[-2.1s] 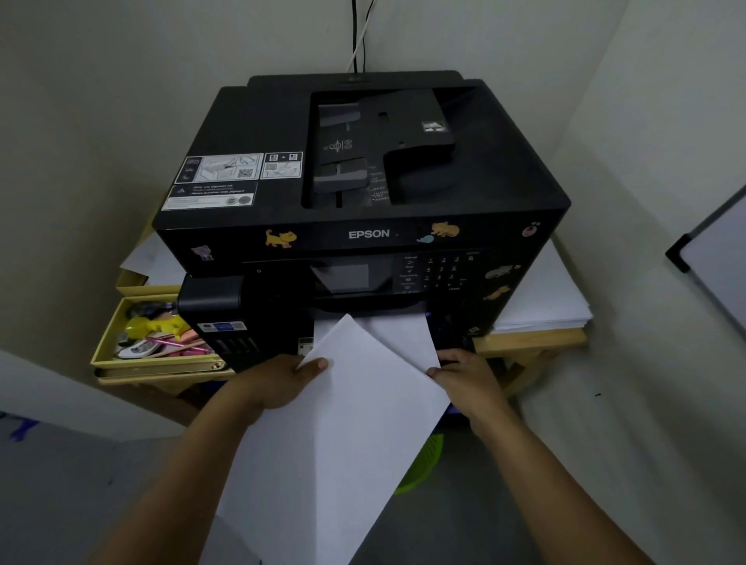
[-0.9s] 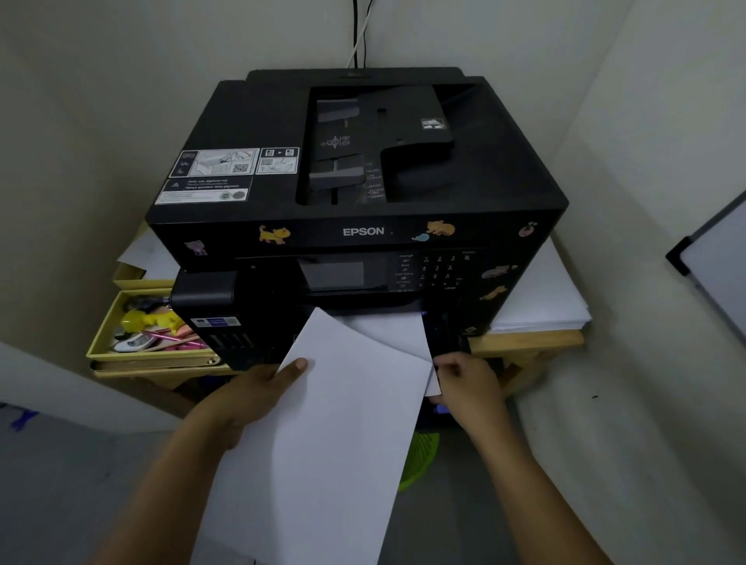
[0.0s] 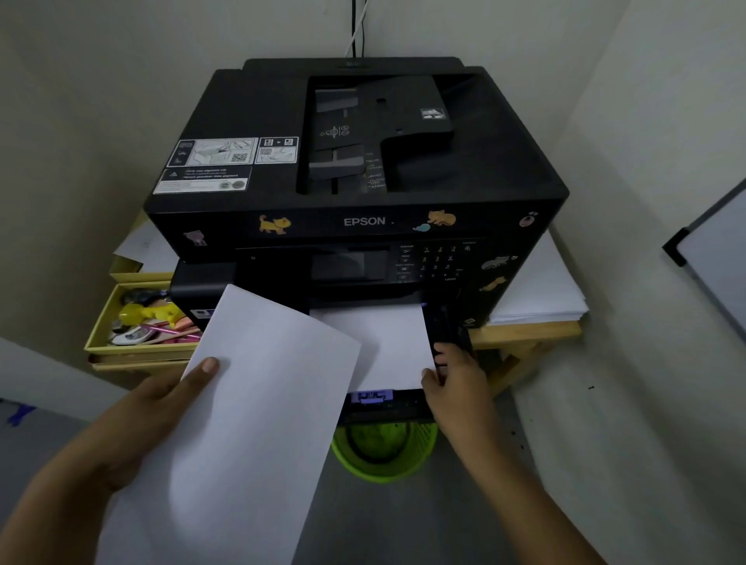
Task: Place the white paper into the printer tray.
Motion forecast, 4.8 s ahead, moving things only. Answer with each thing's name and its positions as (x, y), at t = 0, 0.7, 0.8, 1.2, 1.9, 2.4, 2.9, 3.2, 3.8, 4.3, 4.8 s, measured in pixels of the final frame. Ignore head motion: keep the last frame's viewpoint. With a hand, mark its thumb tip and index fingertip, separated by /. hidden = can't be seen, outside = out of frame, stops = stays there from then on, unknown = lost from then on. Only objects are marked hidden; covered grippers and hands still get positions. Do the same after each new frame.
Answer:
stack of white paper: (239, 431) (206, 446) (206, 445) (209, 440) (212, 439) (210, 441) (209, 455) (271, 492) (316, 478) (318, 463) (317, 434)
black printer paper tray: (375, 367) (375, 367) (375, 367) (375, 367) (375, 367) (375, 367) (372, 370) (367, 371) (368, 371) (368, 371) (368, 352)
left hand: (217, 369)/(231, 383) (174, 378)/(197, 396) (172, 377)/(197, 394) (179, 370)/(201, 388) (182, 372)/(207, 390) (180, 377)/(204, 393) (177, 417)/(204, 422) (277, 467)/(282, 462) (302, 445)/(300, 433) (291, 438)/(295, 402) (302, 410)/(298, 392)
right hand: (427, 370)/(435, 341) (396, 391)/(390, 371) (396, 390)/(388, 372) (396, 389)/(384, 376) (390, 373)/(385, 360) (388, 376)/(390, 364) (436, 395)/(435, 384) (439, 398)/(441, 382) (427, 420)/(444, 380) (428, 419)/(441, 386) (423, 388)/(430, 370)

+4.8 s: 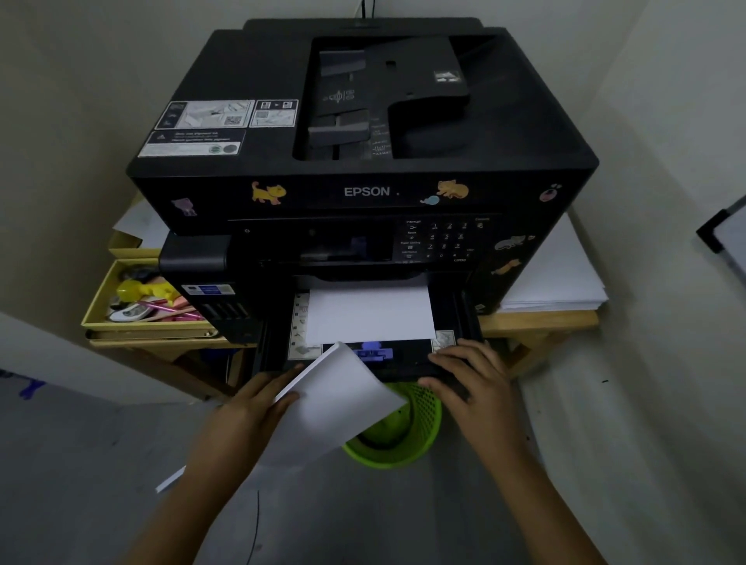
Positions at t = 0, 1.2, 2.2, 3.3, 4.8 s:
stack of white paper: (312, 419) (316, 368) (328, 349) (343, 345) (262, 361)
black printer paper tray: (369, 335) (360, 297) (371, 283) (385, 276) (356, 285)
black printer paper tray: hidden hidden hidden (414, 307) (368, 307)
left hand: (297, 394)/(295, 375) (301, 346)/(305, 329) (304, 332)/(301, 326) (325, 327)/(324, 317) (254, 325)/(259, 323)
right hand: (426, 375)/(435, 357) (414, 312)/(447, 289) (438, 309)/(522, 266) (445, 295)/(517, 276) (366, 302)/(376, 317)

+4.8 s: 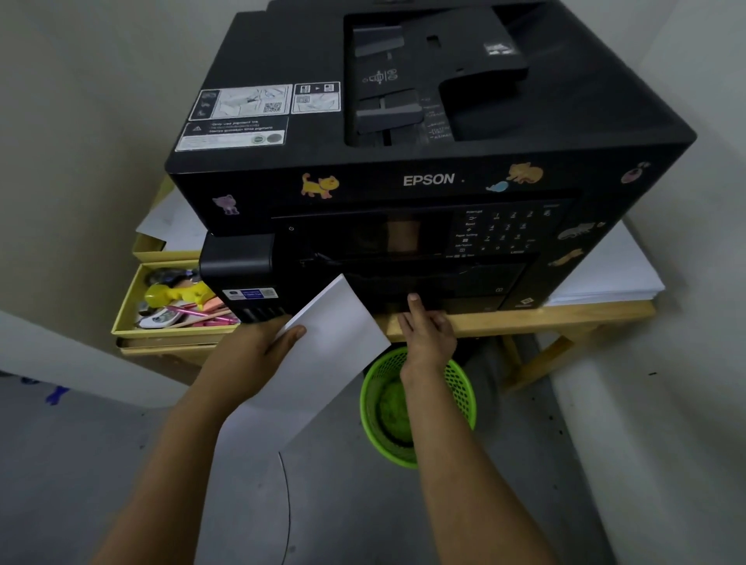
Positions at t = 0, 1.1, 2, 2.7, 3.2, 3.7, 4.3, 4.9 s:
stack of white paper: (305, 367) (312, 365) (308, 352) (304, 304) (313, 313) (307, 331) (299, 348) (293, 348)
black printer paper tray: (410, 305) (412, 306) (421, 310) (415, 310) (420, 328) (427, 357) (432, 379) (436, 387)
left hand: (297, 329)/(299, 326) (300, 329)/(300, 320) (274, 328)/(282, 320) (251, 297)/(251, 290) (247, 295)/(252, 286) (240, 295)/(248, 288) (232, 295)/(244, 299) (225, 302)/(234, 292)
right hand: (408, 299)/(418, 315) (410, 299)/(422, 314) (413, 311)/(429, 326) (414, 311)/(428, 327) (421, 349)/(428, 358) (426, 392)/(428, 386) (430, 417)/(431, 416) (438, 429)/(437, 438)

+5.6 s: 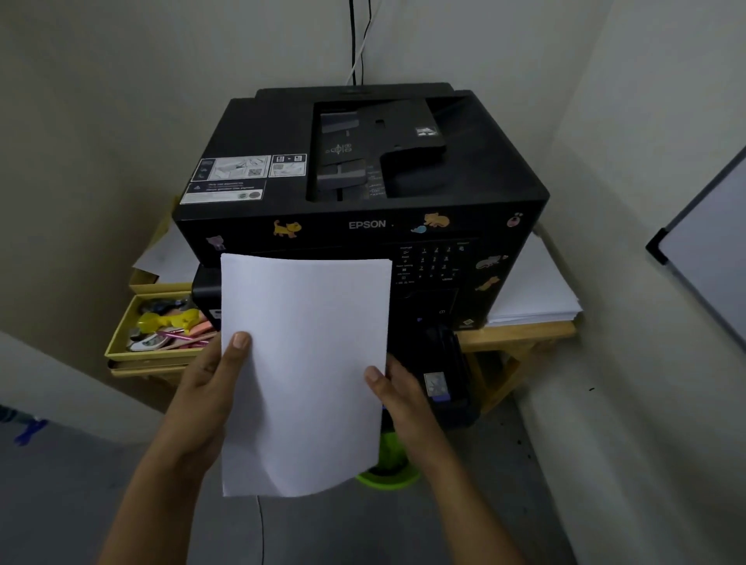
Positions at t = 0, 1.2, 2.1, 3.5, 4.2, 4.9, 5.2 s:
stack of white paper: (303, 373) (379, 434) (378, 387) (380, 387) (378, 374) (375, 369) (373, 368)
left hand: (244, 338)/(258, 330) (335, 392)/(332, 388) (340, 356)/(337, 361) (344, 359)/(342, 359) (337, 353)/(333, 359) (329, 347)/(327, 347) (328, 353)/(320, 349)
right hand: (366, 371)/(364, 345) (421, 398)/(420, 386) (412, 368)/(414, 358) (416, 374)/(421, 362) (408, 358)/(414, 354) (405, 347)/(412, 343) (416, 363)/(416, 368)

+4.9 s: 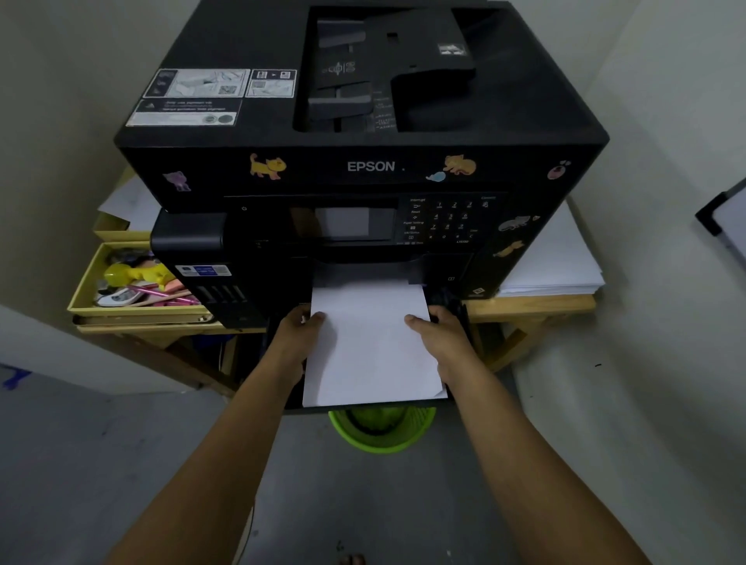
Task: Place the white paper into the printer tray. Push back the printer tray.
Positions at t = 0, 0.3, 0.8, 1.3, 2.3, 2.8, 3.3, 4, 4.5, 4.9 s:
stack of white paper: (372, 339) (369, 338) (371, 338) (369, 323) (372, 326) (372, 326) (374, 328) (372, 290) stops
left hand: (321, 312)/(320, 311) (319, 320)/(311, 313) (311, 357)/(311, 337) (311, 334)/(310, 317) (330, 335)/(306, 319) (326, 333)/(312, 315) (326, 351)/(311, 318) (331, 415)/(307, 346) (321, 407)/(311, 363) (320, 385)/(312, 350)
right hand: (407, 316)/(415, 311) (419, 335)/(418, 340) (426, 354)/(427, 333) (424, 333)/(422, 315) (414, 335)/(426, 318) (417, 341)/(425, 312) (413, 351)/(423, 311) (420, 399)/(437, 345) (425, 406)/(443, 348) (421, 379)/(439, 330)

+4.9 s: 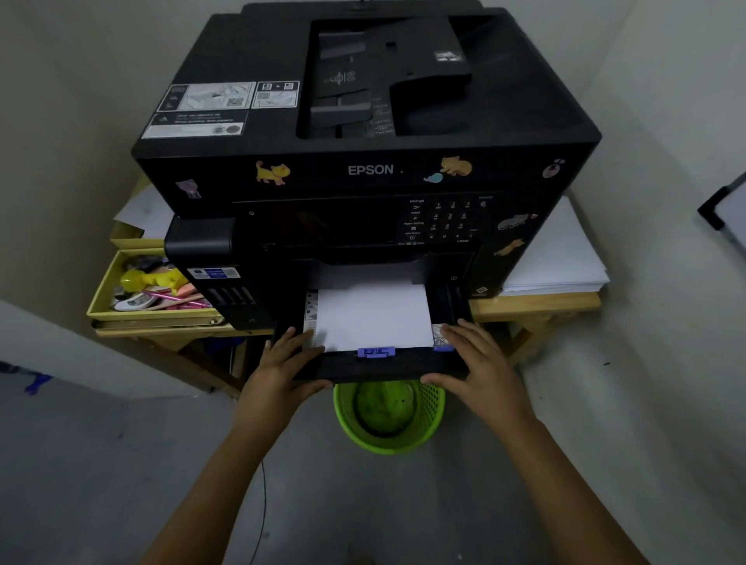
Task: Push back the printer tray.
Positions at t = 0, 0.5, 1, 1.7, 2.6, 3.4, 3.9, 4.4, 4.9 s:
black printer paper tray: (374, 339) (373, 316) (373, 306) (375, 307) (373, 296) (374, 294) (374, 292) stops
left hand: (327, 384)/(319, 350) (327, 347)/(321, 319) (324, 324)/(317, 280) (332, 325)/(310, 266) (329, 315)/(303, 265) (330, 312)/(303, 266) (329, 314)/(303, 266) (328, 306)/(305, 267) (329, 304)/(305, 265)
right hand: (425, 376)/(443, 328) (415, 336)/(437, 295) (427, 319)/(445, 280) (433, 323)/(445, 250) (431, 306)/(452, 251) (430, 303)/(451, 253) (429, 299)/(452, 244) (429, 295)/(447, 248) (430, 291)/(449, 246)

